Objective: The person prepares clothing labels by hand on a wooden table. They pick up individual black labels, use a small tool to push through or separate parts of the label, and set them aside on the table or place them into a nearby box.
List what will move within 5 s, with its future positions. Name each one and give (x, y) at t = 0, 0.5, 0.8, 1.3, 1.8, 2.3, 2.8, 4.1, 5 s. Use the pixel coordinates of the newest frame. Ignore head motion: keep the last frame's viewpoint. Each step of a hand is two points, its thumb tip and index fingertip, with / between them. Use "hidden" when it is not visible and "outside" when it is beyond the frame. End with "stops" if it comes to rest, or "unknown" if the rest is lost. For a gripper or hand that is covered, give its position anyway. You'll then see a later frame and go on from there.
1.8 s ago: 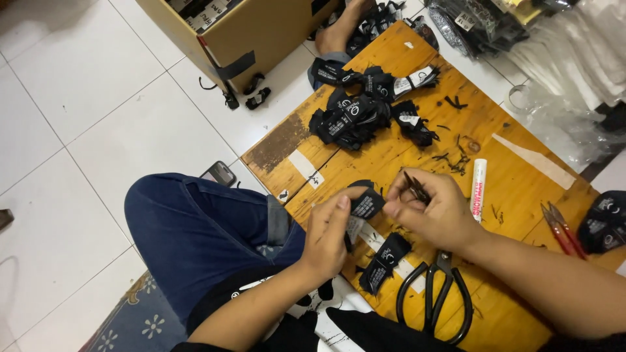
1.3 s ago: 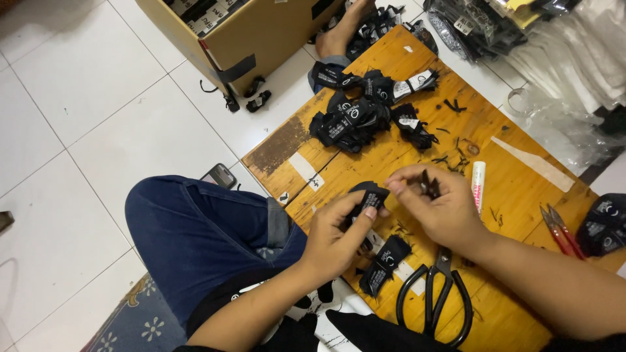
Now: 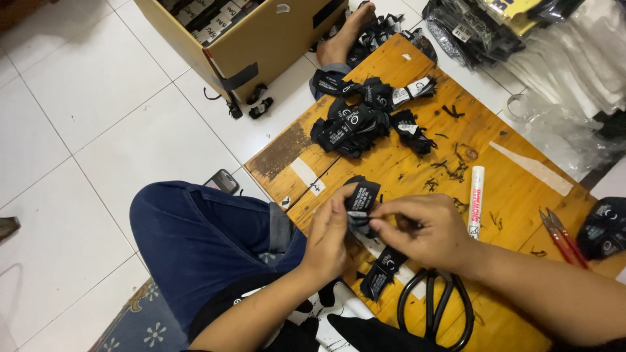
bundle of black clothing labels: (361, 204) (366, 204) (361, 201) (354, 199) (355, 198) (356, 198) (359, 198) (365, 206) (353, 193)
small black thread snips: (408, 224) (418, 210) (414, 209) (421, 207) (425, 209) (432, 191) (423, 198) (419, 184) (440, 165)
left hand: (336, 204)/(370, 191) (360, 209)/(373, 189) (359, 206)/(365, 187) (348, 201)/(357, 185) (343, 202)/(364, 182) (367, 207)/(371, 208) (371, 211)/(374, 211) (384, 223)/(390, 217) (354, 211)/(333, 148)
right hand: (374, 224)/(373, 218) (387, 198)/(378, 205) (378, 219)/(380, 211) (379, 212)/(384, 208) (381, 211)/(383, 206) (410, 182)/(393, 192) (396, 197)/(384, 196) (407, 189)/(392, 195) (424, 165)/(409, 174)

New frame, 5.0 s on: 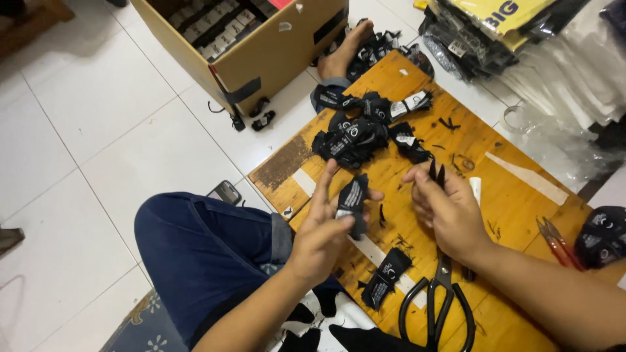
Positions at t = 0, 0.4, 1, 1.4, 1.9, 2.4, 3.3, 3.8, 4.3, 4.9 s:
bundle of black clothing labels: (353, 203) (360, 199) (388, 224) (382, 254) (404, 187) (443, 133) (447, 128) (381, 235) (433, 175) (478, 178)
bundle of black clothing labels: (386, 278) (386, 278) (386, 278) (386, 278) (386, 278) (386, 278) (380, 268) (299, 195) (316, 207) (333, 173)
small black thread snips: (436, 176) (414, 208) (429, 225) (426, 248) (452, 190) (502, 141) (495, 139) (429, 236) (476, 175) (537, 180)
left hand: (354, 221)/(334, 160) (312, 192)/(339, 160) (321, 222)/(304, 156) (340, 197)/(313, 158) (332, 207)/(343, 209) (355, 242)/(333, 259) (372, 278)/(373, 254) (300, 208)/(282, 177) (316, 209)/(310, 209) (338, 184)/(332, 179)
right hand: (421, 176)/(407, 185) (374, 230)/(376, 203) (393, 249)/(406, 255) (389, 269)/(398, 270) (421, 203)/(412, 201) (463, 141)/(465, 129) (460, 137)/(465, 142) (404, 241)/(393, 236) (455, 180)/(451, 184) (500, 185)/(497, 183)

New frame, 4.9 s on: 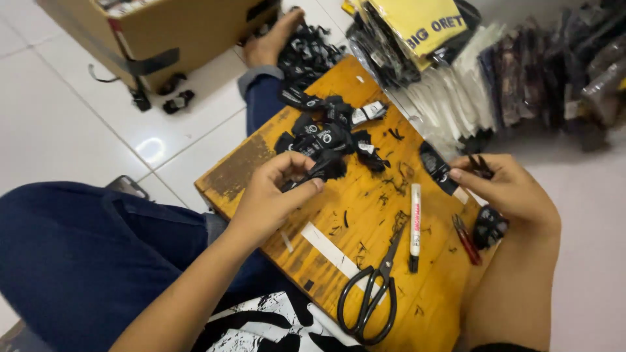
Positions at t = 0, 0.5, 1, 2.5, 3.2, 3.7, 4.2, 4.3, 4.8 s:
bundle of black clothing labels: (438, 168) (477, 205) stops
bundle of black clothing labels: (319, 171) (316, 171) (338, 202) (50, 181) (68, 191) (61, 179) (54, 168) (57, 168) (77, 179)
small black thread snips: (480, 168) (527, 224) (470, 222) hidden hidden hidden hidden hidden (443, 91)
large black-handled scissors: (379, 277) (379, 277) (379, 277) (178, 135) (180, 155) (170, 146) (160, 138) (165, 135) (180, 142)
white marker pen: (415, 227) (415, 227) (450, 213) (405, 201) (416, 215) (432, 159) (417, 190) (412, 186) (438, 82)
black thread scraps: (396, 182) (396, 182) (396, 182) (417, 182) (420, 188) hidden hidden hidden hidden
left hand: (320, 181)/(312, 175) (311, 184)/(308, 175) (327, 213)/(327, 208) (100, 166)/(92, 160) (92, 171)/(101, 182) unknown
right hand: (452, 173)/(447, 171) (503, 208)/(501, 215) (450, 212)/(454, 207) (401, 218)/(404, 207) (415, 226)/(422, 213) (444, 174)/(434, 159) (431, 189)/(425, 177) (431, 186)/(423, 173) (451, 102)/(442, 91)

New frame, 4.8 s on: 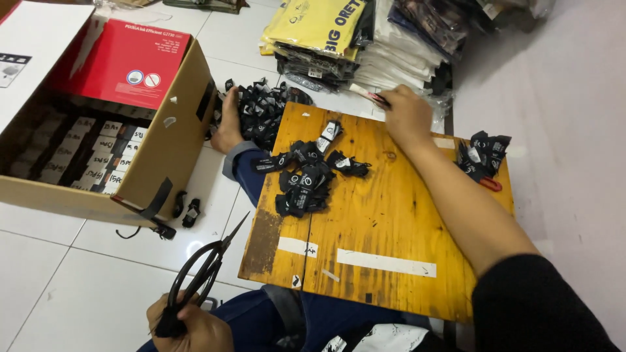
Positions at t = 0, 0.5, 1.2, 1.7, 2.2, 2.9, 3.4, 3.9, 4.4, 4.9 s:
bundle of black clothing labels: (169, 324) (310, 300) (382, 231) (420, 194) (371, 238) (372, 246) (356, 234) (361, 235) (353, 240) (374, 249)
small black thread snips: (379, 100) (409, 135) (487, 104) (418, 137) (401, 205) (390, 210) (395, 206) (394, 201) (399, 211) (400, 213)
large black-handled scissors: (215, 252) (316, 230) (386, 164) stops
white marker pen: (372, 96) (392, 131) (402, 135) stops
left hand: (175, 298)/(180, 296) (318, 274)/(313, 273) (456, 179)/(459, 177) (450, 225)/(422, 173) (362, 233)/(373, 228) (369, 236)/(386, 232) (347, 224)/(366, 218) (361, 224)/(372, 225) (344, 229)/(352, 221) (383, 235)/(380, 228)
right hand: (390, 103)/(379, 99) (400, 136)/(400, 125) (472, 88)/(465, 95) (409, 144)/(402, 133) (389, 231)/(367, 214) (369, 222)/(367, 228) (369, 232)/(365, 213) (368, 225)/(369, 217) (370, 227)/(372, 224) (373, 224)/(377, 225)

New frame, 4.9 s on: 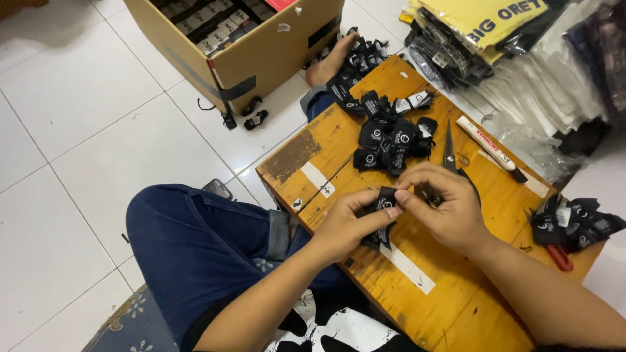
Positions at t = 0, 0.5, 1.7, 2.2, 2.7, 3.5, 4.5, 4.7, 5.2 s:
small black thread snips: (430, 196) (407, 183) (397, 195) (396, 198) (394, 199) stops
left hand: (398, 208)/(401, 203) (386, 198)/(398, 201) (388, 198)/(397, 205) (389, 198)/(396, 205) (389, 198)/(398, 202) (393, 203)/(401, 210) (396, 200)/(399, 217) (398, 202)/(399, 219) (398, 204)/(397, 222)
right hand: (395, 190)/(399, 193) (418, 173)/(421, 202) (409, 169)/(431, 212) (404, 173)/(426, 212) (404, 172)/(420, 213) (404, 174)/(416, 217) (400, 172)/(413, 216) (400, 176)/(416, 218) (397, 176)/(407, 219)

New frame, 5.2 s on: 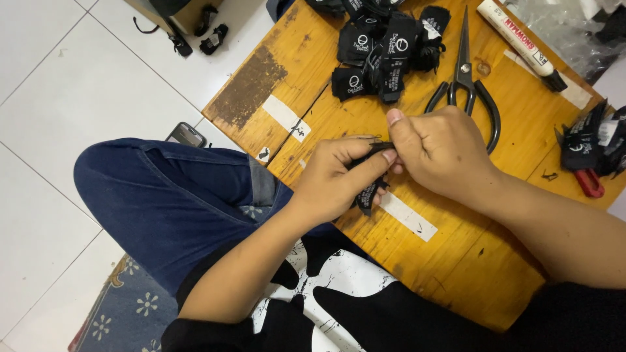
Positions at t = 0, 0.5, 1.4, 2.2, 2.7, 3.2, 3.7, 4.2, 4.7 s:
bundle of black clothing labels: (368, 180) (368, 180) (366, 179) (365, 169) (365, 163) (361, 159) (370, 167) (365, 157) (372, 163)
small black thread snips: (387, 146) (386, 146) (428, 120) (451, 124) (446, 138) (449, 199) (436, 133) (445, 134) (442, 135)
left hand: (394, 151)/(394, 176) (394, 150)/(394, 176) (387, 154)/(400, 142) (389, 161)/(381, 103) (378, 164)/(381, 105) (360, 151)/(377, 109) (380, 153)/(375, 111) (353, 130)/(369, 107) (386, 151)/(389, 146)
right hand: (393, 108)/(407, 166) (393, 108)/(403, 166) (378, 138)/(370, 125) (393, 140)/(395, 125) (390, 137)/(388, 134) (387, 192)/(386, 191) (384, 155)/(394, 144) (392, 133)/(392, 132) (392, 131)/(389, 128)

